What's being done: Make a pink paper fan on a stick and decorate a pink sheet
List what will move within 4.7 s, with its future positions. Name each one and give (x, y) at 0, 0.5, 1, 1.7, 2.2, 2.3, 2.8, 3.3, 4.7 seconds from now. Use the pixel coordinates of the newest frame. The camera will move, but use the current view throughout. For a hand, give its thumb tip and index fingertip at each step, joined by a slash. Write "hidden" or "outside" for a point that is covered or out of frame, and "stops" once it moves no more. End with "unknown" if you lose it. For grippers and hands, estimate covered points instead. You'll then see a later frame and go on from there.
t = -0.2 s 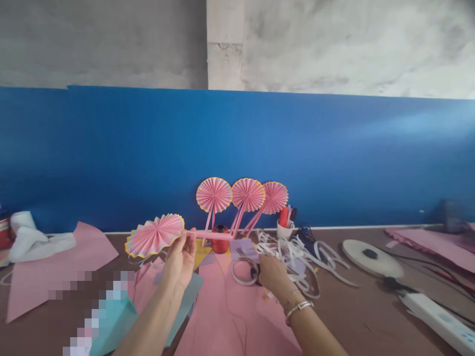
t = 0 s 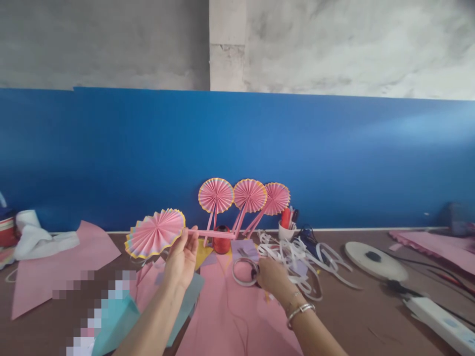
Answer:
pink pleated paper fan on a stick: (156, 234) (140, 230) (134, 230) (144, 229) (147, 229) (147, 230) (169, 206) (189, 206) (281, 199)
black-handled scissors: (255, 269) (255, 263) (239, 259) (238, 257) (239, 256) (240, 257) (257, 268) (259, 278) (262, 282)
left hand: (188, 233)/(187, 231) (187, 229)/(183, 225) (182, 227)/(178, 226) (188, 234)/(188, 230) (190, 234)/(189, 231) (190, 234)/(189, 230) (188, 230)/(188, 227) (198, 234)/(201, 237) (243, 269)/(245, 288)
right hand: (262, 272)/(259, 270) (264, 269)/(260, 269) (243, 244)/(232, 261) (240, 243)/(231, 258) (236, 245)/(233, 258) (235, 245)/(234, 260) (263, 270)/(263, 265) (265, 282)/(262, 277) (278, 216)/(277, 226)

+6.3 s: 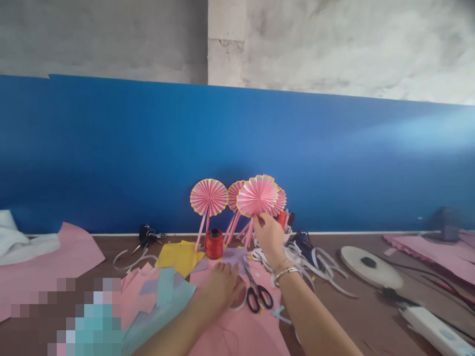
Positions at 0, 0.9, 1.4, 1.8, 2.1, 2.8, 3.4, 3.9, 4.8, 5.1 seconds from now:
pink pleated paper fan on a stick: (258, 198) (251, 201) (255, 201) (251, 202) (253, 202) (231, 209) (226, 210) (226, 209) (247, 200) (247, 200)
left hand: (242, 283)/(241, 277) (232, 285)/(239, 274) (231, 283)/(239, 275) (230, 281)/(239, 276) (230, 283)/(239, 277) (226, 251)/(229, 264) (224, 252)/(227, 265) (223, 253)/(228, 263) (218, 257)/(222, 256) (219, 257)/(223, 257)
right hand: (256, 216)/(255, 220) (248, 218)/(257, 221) (255, 219)/(256, 222) (255, 220)/(255, 221) (254, 219)/(254, 222) (246, 221)/(243, 239) (227, 241)/(230, 257) (230, 236)/(232, 249) (253, 221)/(253, 226) (252, 222)/(252, 227)

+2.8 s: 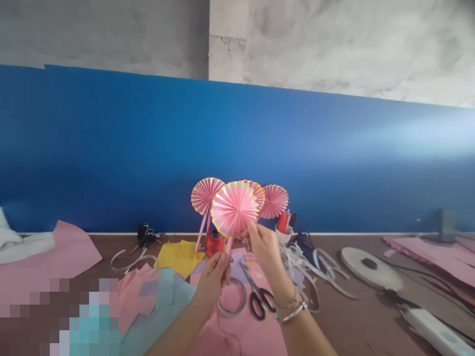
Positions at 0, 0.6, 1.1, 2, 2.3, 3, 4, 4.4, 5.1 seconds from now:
pink pleated paper fan on a stick: (235, 210) (229, 210) (229, 209) (249, 200) (249, 200) (254, 200) stops
thin white tape roll: (232, 298) (232, 298) (232, 298) (232, 298) (232, 298) (232, 298) (232, 298) (232, 298) (237, 288)
left hand: (228, 252)/(231, 265) (227, 254)/(229, 267) (225, 254)/(230, 265) (220, 258)/(224, 257) (221, 259)/(225, 257) (222, 259)/(225, 258) (221, 260)/(224, 259) (219, 259)/(223, 257) (227, 290)/(233, 281)
right hand: (250, 222)/(246, 240) (229, 242)/(233, 259) (233, 237)/(234, 250) (255, 221)/(255, 227) (254, 222)/(254, 228) (256, 222)/(256, 227) (256, 227)/(259, 232) (260, 232)/(262, 234) (245, 300)/(239, 296)

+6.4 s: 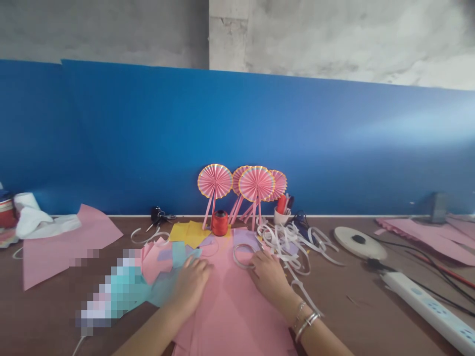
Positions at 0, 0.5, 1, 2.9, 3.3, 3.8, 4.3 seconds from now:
pink paper sheets: (232, 304) (232, 304) (227, 305) (236, 249) (233, 249) (221, 248) (221, 247)
left hand: (203, 274)/(215, 270) (202, 273)/(218, 262) (202, 274)/(218, 264) (203, 250)/(207, 241) (206, 256)/(207, 245) unknown
right hand: (254, 267)/(251, 268) (235, 352)/(218, 287) (227, 341)/(214, 295) (261, 246)/(261, 251) (265, 242)/(259, 244) (259, 247)/(254, 244) (267, 258)/(261, 235)

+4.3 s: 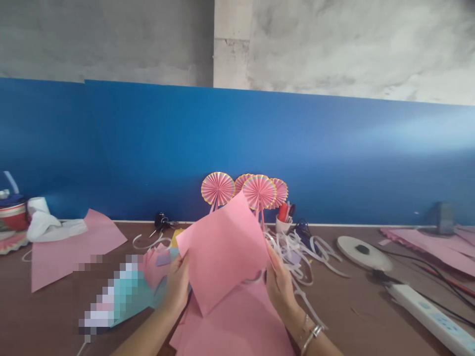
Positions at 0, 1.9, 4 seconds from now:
pink paper sheets: (223, 253) (237, 297) (237, 308)
right hand: (268, 266)/(262, 242) (248, 265)/(245, 272) (252, 259)/(250, 271)

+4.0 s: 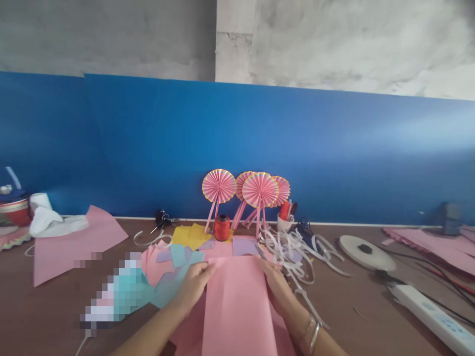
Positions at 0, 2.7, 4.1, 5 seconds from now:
pink paper sheets: (237, 306) (219, 256) (226, 262) (236, 278)
right hand: (253, 257)/(251, 269) (241, 277)/(243, 287) (244, 266)/(249, 284) (256, 259)/(258, 269)

